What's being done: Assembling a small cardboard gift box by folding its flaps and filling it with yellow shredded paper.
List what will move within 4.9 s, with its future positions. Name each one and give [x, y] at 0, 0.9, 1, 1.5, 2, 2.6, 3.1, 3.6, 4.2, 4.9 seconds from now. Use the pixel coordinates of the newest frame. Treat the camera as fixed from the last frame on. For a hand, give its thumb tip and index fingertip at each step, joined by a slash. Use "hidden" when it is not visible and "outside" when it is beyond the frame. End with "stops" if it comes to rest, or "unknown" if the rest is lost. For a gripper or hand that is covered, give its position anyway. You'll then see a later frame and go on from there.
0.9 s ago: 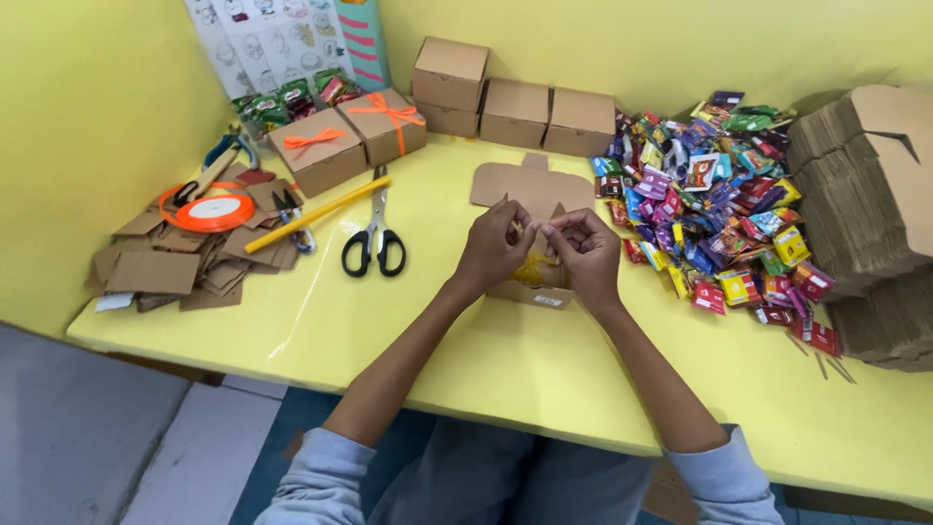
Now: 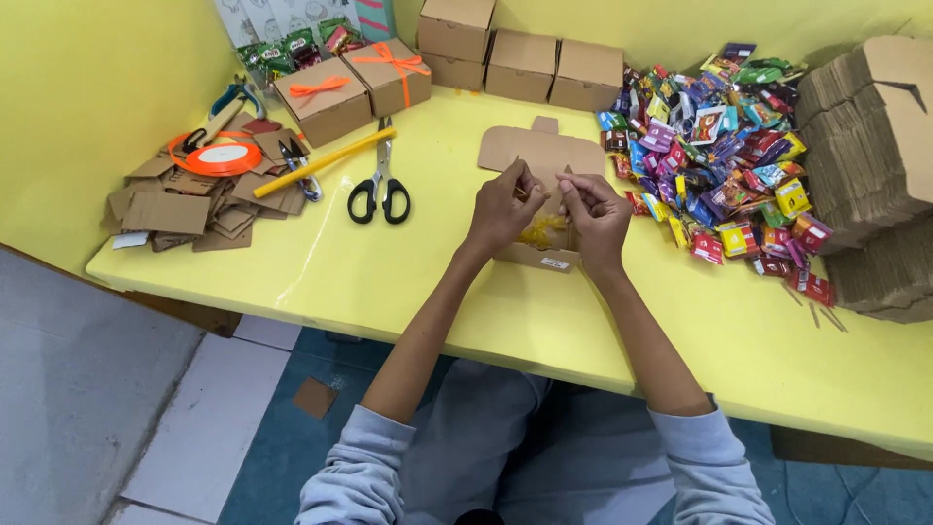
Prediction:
left hand: [544, 190]/[531, 193] [540, 188]/[538, 186] [536, 187]/[531, 185] [534, 189]/[535, 174] [536, 196]/[539, 193] [529, 189]/[529, 190] [521, 190]/[519, 189] [549, 204]/[549, 188] [546, 195]/[540, 196] [534, 182]/[542, 177]
right hand: [565, 183]/[561, 175] [557, 189]/[556, 178] [552, 191]/[555, 184] [550, 193]/[551, 183] [563, 188]/[559, 174] [551, 201]/[559, 190] [560, 195]/[558, 188] stops

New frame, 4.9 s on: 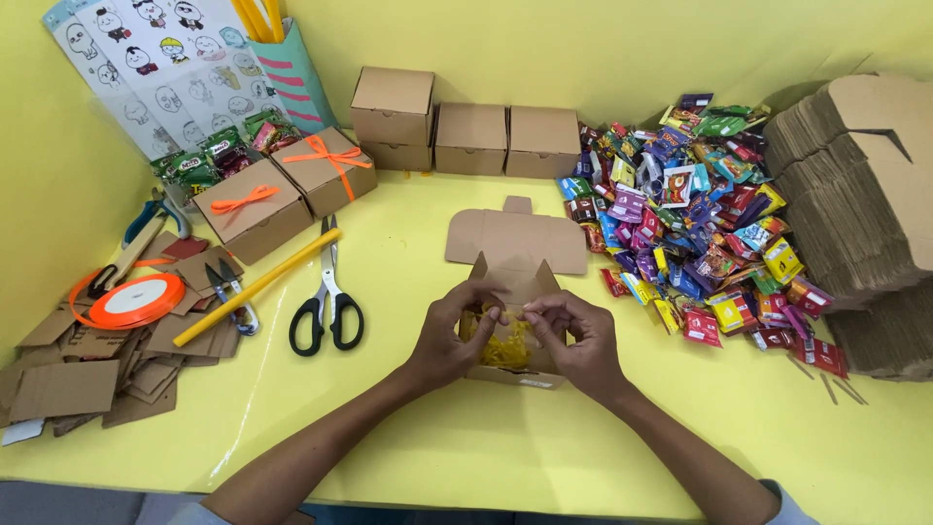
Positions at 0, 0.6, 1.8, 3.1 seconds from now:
small bunch of yellow paper shreds: [512, 316] [512, 317] [494, 310] [504, 293]
left hand: [497, 309]/[505, 303] [492, 310]/[505, 313] [489, 312]/[472, 311] [470, 287]/[485, 286]
right hand: [530, 317]/[527, 311] [528, 318]/[526, 311] [528, 314]/[521, 307] [516, 298]/[519, 288]

